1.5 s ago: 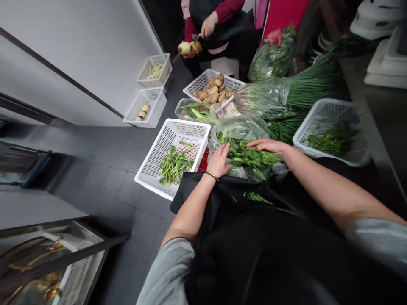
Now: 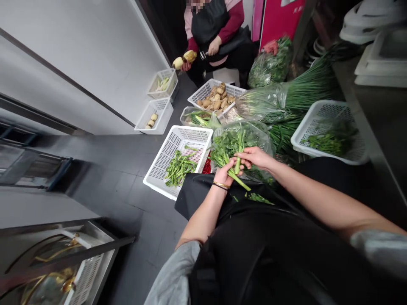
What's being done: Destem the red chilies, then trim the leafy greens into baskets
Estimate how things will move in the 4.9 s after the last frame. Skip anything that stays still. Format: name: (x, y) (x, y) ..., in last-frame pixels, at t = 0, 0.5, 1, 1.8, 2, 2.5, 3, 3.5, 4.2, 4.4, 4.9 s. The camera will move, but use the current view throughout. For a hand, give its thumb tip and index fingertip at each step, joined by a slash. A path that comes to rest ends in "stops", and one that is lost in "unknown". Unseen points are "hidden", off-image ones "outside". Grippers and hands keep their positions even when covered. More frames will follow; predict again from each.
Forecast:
leafy green stalk with long stem: (225, 164) (220, 162) (226, 166) (222, 168) (227, 167) (221, 164) (225, 166) (229, 166) (221, 167) (228, 168) (234, 168)
leafy green stalk with thick pale stem: (240, 152) (235, 152) (233, 155) (232, 154) (237, 152) (230, 153) (236, 156) (241, 159) (233, 158) (243, 156) (247, 161)
left hand: (234, 159)/(235, 158) (231, 160)/(229, 160) (237, 160)/(233, 162) (229, 157)/(231, 169) (230, 159)/(232, 172) (232, 161)/(231, 166) (235, 162)/(235, 168) (236, 163)/(240, 170) (233, 163)/(232, 168) (242, 168)/(236, 167) (241, 164)/(248, 168)
right hand: (237, 154)/(242, 160) (239, 159)/(240, 165) (237, 156)/(243, 162) (242, 163)/(245, 170) (255, 177)/(254, 171) (246, 172)/(250, 177) (242, 155)/(249, 162) (247, 146)/(253, 153) (240, 167)/(248, 171) (242, 152)/(250, 159) (250, 154)/(252, 160)

